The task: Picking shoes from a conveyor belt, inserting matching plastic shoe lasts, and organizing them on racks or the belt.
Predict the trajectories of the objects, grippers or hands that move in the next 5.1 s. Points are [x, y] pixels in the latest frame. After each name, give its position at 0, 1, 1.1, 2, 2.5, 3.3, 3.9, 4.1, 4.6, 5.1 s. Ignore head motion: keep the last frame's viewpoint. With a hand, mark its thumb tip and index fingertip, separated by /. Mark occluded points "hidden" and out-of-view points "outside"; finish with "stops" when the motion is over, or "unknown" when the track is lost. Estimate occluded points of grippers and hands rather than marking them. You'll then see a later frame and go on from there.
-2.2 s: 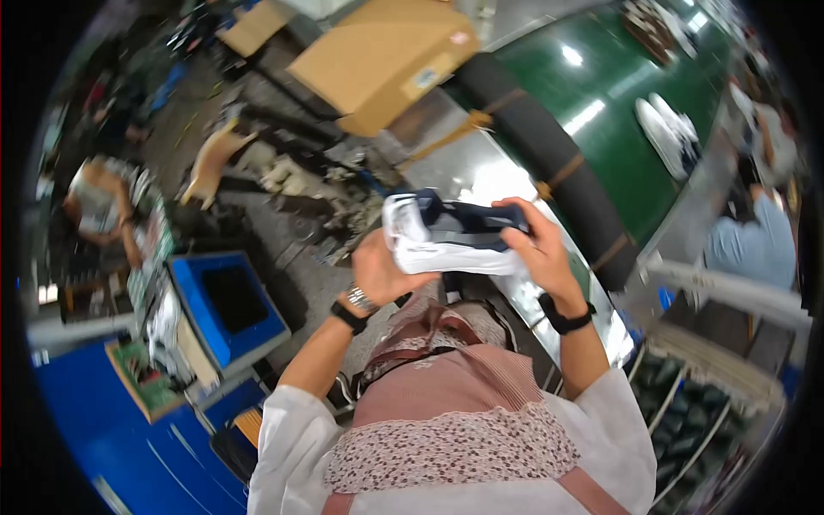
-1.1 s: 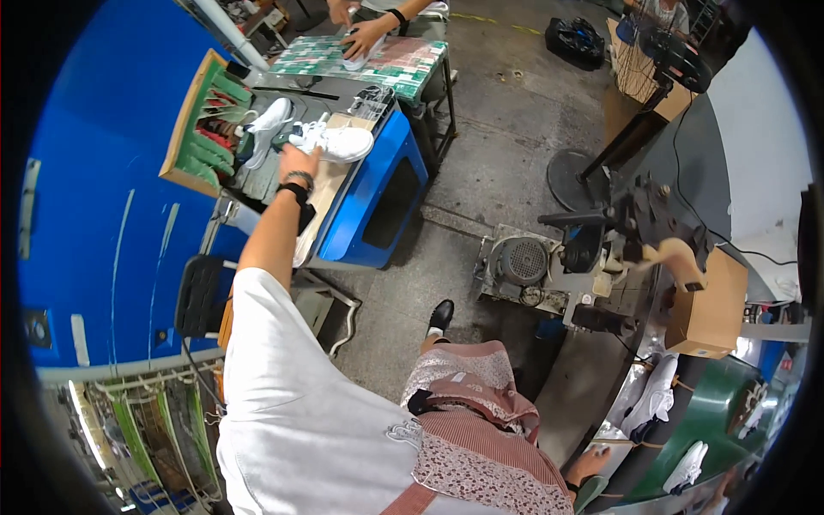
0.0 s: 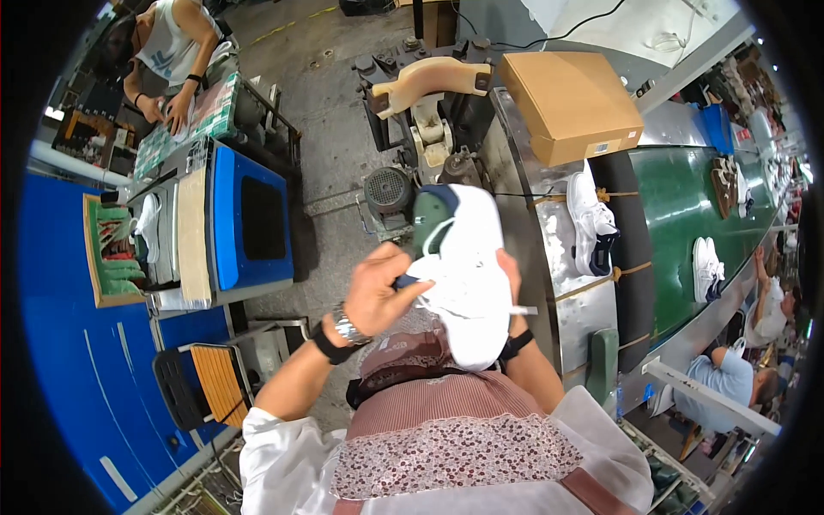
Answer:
white sneaker with navy heel: [590, 221] [590, 221] [590, 221] [590, 221] [590, 221] [590, 221] [590, 221] [590, 221] [590, 221] [609, 242]
white sneaker with navy heel: [463, 273] [452, 209] [454, 212] [472, 233] [430, 318] [605, 340] [656, 338] [635, 316] [586, 273] [600, 281]
green plastic shoe last: [433, 219] hidden hidden hidden [457, 204] [638, 375] [643, 397] [643, 397] [625, 397] [611, 400]
left hand: [425, 284]/[402, 277] [461, 209]/[473, 196] [459, 212]/[468, 198] [445, 213]/[490, 202] [372, 294]/[390, 287] [521, 339]/[528, 300] [570, 334]/[586, 294] [563, 317]/[575, 279] [544, 260]/[580, 240] [573, 263]/[601, 249]
right hand: [499, 250]/[458, 246] [455, 194]/[498, 131] [458, 201]/[501, 136] [457, 219]/[519, 159] [479, 191]/[438, 191] [615, 391]/[642, 394] [623, 343]/[629, 325] [610, 322]/[612, 311] [613, 402]/[624, 411] [583, 359]/[597, 365]

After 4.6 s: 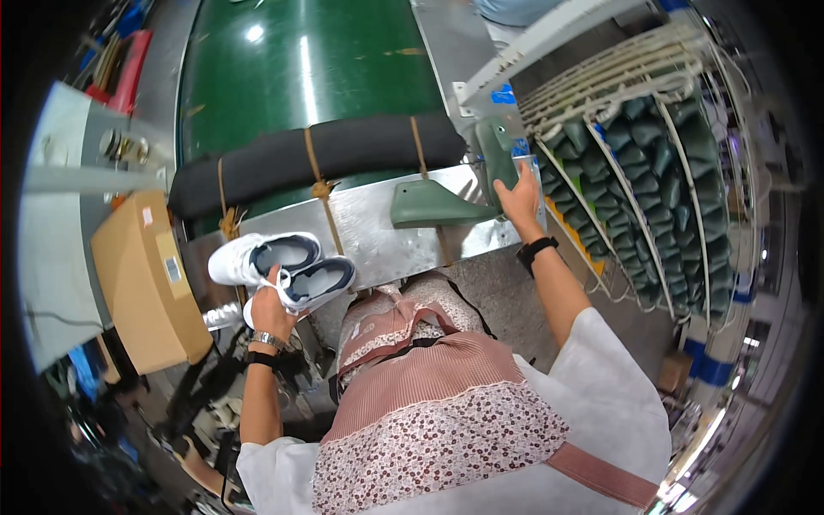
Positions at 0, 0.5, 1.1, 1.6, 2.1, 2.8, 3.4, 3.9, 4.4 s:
white sneaker with navy heel: [264, 256] [264, 238] [339, 40] [317, 19] stops
white sneaker with navy heel: [306, 286] [295, 275] [364, 67] [343, 54] stops
green plastic shoe last: [438, 206] [440, 216] [477, 222] [505, 224] [517, 220] [585, 299] hidden hidden hidden
green plastic shoe last: [497, 161] [498, 167] [498, 167] [512, 175] [506, 186] [595, 286] hidden hidden hidden
left hand: [304, 313]/[276, 266] [298, 297]/[278, 256] [363, 86]/[361, 58] [470, 162]/[484, 145] [481, 164]/[472, 167] [581, 291]/[587, 268] [582, 268]/[588, 253] [524, 345]/[513, 333] [451, 443]/[442, 441]
right hand: [499, 179]/[518, 158] [428, 233]/[443, 198] [455, 238]/[461, 209] [487, 235]/[480, 214] [487, 207]/[501, 239] [577, 305]/[572, 302] [594, 258]/[592, 250] [557, 306]/[561, 294] [446, 361]/[439, 355]

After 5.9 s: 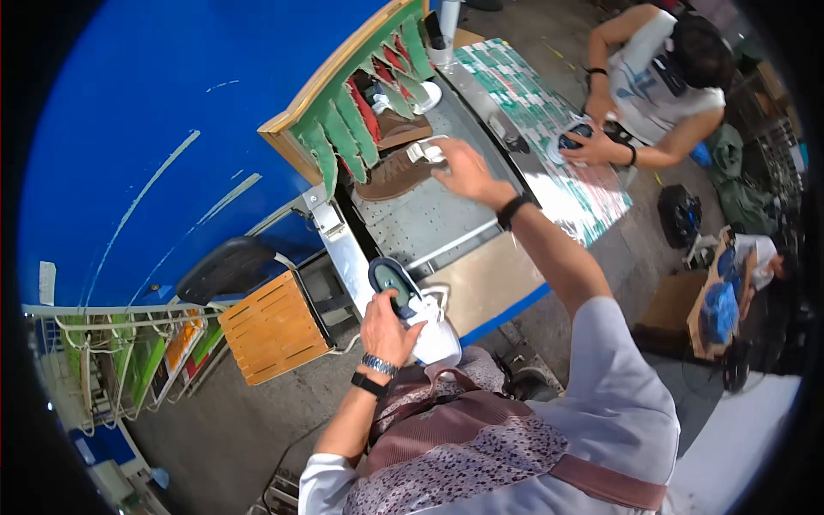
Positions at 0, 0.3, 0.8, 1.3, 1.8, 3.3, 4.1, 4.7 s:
pair of brown sneakers: [397, 157] [399, 162] [406, 167] [510, 232] [500, 470] outside stops
white sneaker with navy heel: [417, 313] [412, 291] [415, 282] [437, 328] [441, 398] outside outside outside
green plastic shoe last: [390, 282] [391, 267] [396, 260] [405, 292] hidden outside hidden hidden
left hand: [421, 322]/[395, 294] [421, 328]/[403, 310] [424, 324]/[412, 313] [417, 324]/[404, 320] [435, 375]/[422, 365] outside [551, 494]/[551, 491] [569, 502]/[576, 505]
right hand: [437, 172]/[433, 143] [418, 137]/[405, 118] [439, 158]/[440, 158] [541, 295]/[546, 293] [495, 513]/[494, 513] outside outside/[606, 511] outside

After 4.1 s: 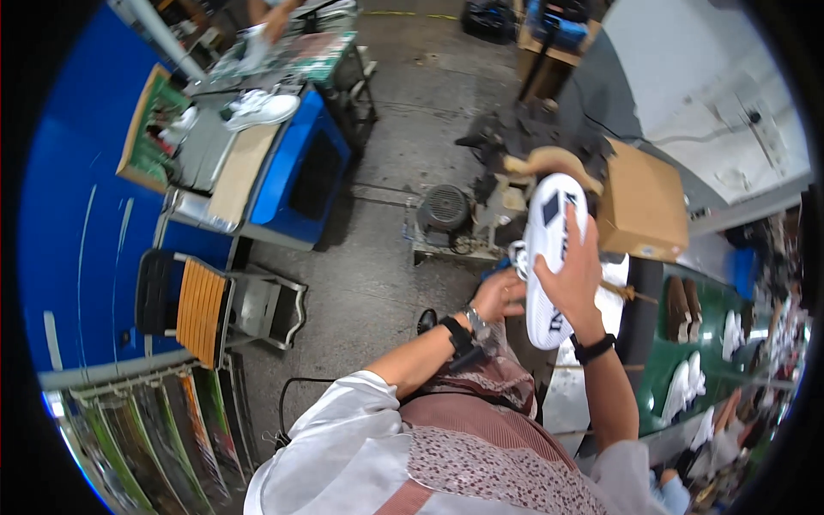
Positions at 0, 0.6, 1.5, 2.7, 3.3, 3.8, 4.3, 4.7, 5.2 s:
white sneaker with navy heel: [554, 260] [556, 256] [457, 346] [643, 346] [603, 318] stops
white sneaker with navy heel: [263, 109] [263, 109] [263, 109] [263, 109] [263, 109] [277, 111] [294, 153] [516, 317] [565, 257]
green plastic shoe last: hidden hidden [556, 269] hidden [578, 431] stops
left hand: [514, 271]/[524, 274] [531, 253]/[563, 258] [419, 384]/[431, 339] [605, 342]/[632, 307] [314, 186]/[296, 177] [259, 102]/[238, 108] [271, 139]/[262, 136] [489, 295]/[474, 289] [530, 254]/[530, 241]
right hand: [546, 256]/[573, 206] [549, 255]/[583, 213] [584, 268]/[541, 253] [645, 375]/[643, 368] [595, 372]/[598, 374] [512, 405]/[518, 403] [493, 338]/[497, 337] [536, 301]/[503, 287] [578, 236]/[609, 213]

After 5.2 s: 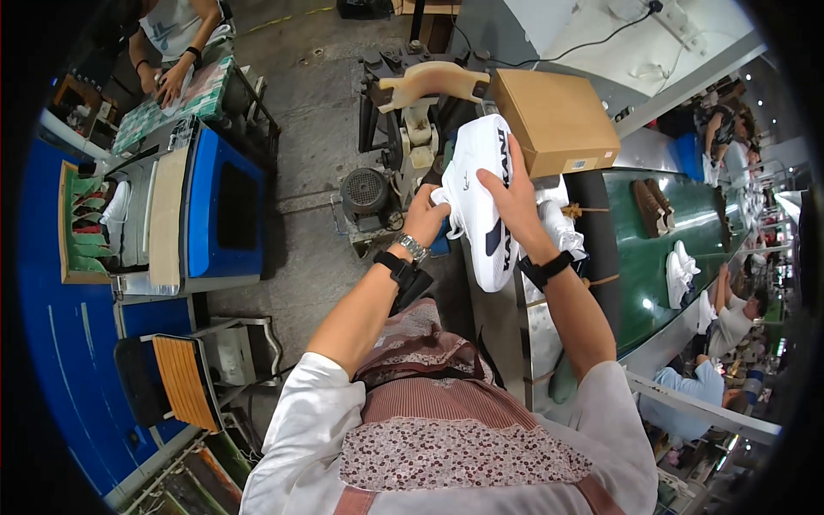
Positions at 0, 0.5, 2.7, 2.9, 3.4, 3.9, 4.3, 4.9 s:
white sneaker with navy heel: [561, 225] [561, 225] [561, 225] [561, 225] [561, 225] [546, 243] [609, 260] [651, 287]
white sneaker with navy heel: [482, 200] [487, 191] [476, 301] [545, 310] [571, 327] [519, 277] [585, 293] [636, 296]
green plastic shoe last: [564, 377] [564, 377] [564, 377] [564, 377] [564, 377] [579, 356] [561, 370] [546, 395]
green plastic shoe last: hidden hidden [619, 317] [599, 369] [604, 388] [604, 388] [604, 388] [589, 397]
left hand: [449, 209]/[446, 197] [462, 210]/[465, 196] [455, 317]/[463, 276] [531, 326]/[548, 283] [555, 333]/[572, 298] [517, 284]/[535, 255] [593, 288]/[613, 273] [582, 361]/[582, 357]
right hand: [486, 174]/[516, 138] [457, 170]/[481, 116] [588, 339]/[622, 331] [579, 389]/[603, 388] [604, 343]/[604, 334] [584, 360]/[598, 362] [561, 349]/[573, 347] [541, 389]/[527, 406]

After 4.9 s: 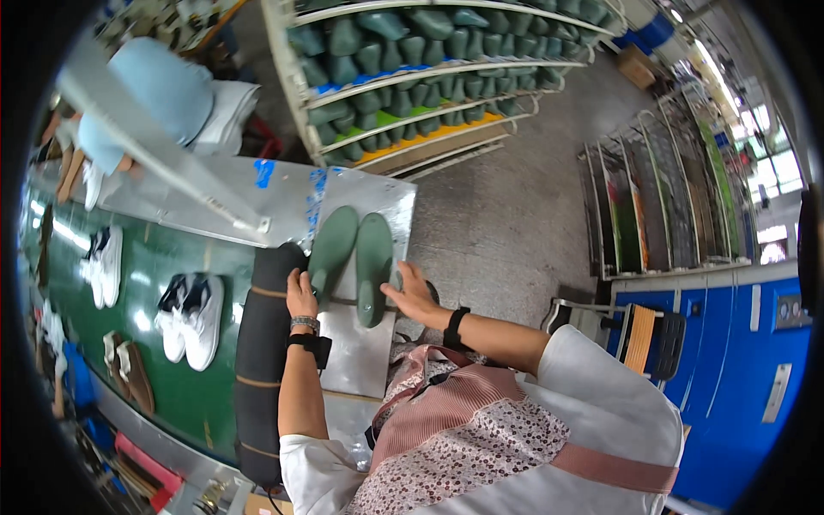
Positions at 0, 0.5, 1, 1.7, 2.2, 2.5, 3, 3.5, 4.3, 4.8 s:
green plastic shoe last: [373, 264] [408, 256] [516, 178] [526, 113] [526, 109] [526, 109] [523, 113] hidden hidden hidden
green plastic shoe last: [332, 251] [394, 259] [539, 171] [554, 108] [534, 101] [529, 102] [526, 105] hidden hidden hidden
white sneaker with navy heel: hidden hidden hidden hidden hidden hidden hidden hidden [593, 498] [579, 508]
left hand: [303, 272]/[295, 267] [359, 288]/[368, 287] [483, 206]/[466, 204] [516, 140]/[500, 122] [504, 119]/[492, 104] [505, 121]/[494, 104] [505, 122]/[489, 114] [518, 186]/[504, 180] [596, 443]/[598, 439] [577, 514]/[583, 508]
right hand: [385, 286]/[400, 261] [405, 291]/[406, 253] [517, 195]/[514, 191] [523, 124]/[523, 126] [523, 132]/[523, 131] [543, 176]/[542, 174] [519, 123]/[522, 113] [540, 183]/[536, 179] [496, 250]/[489, 250] [510, 298]/[502, 293]

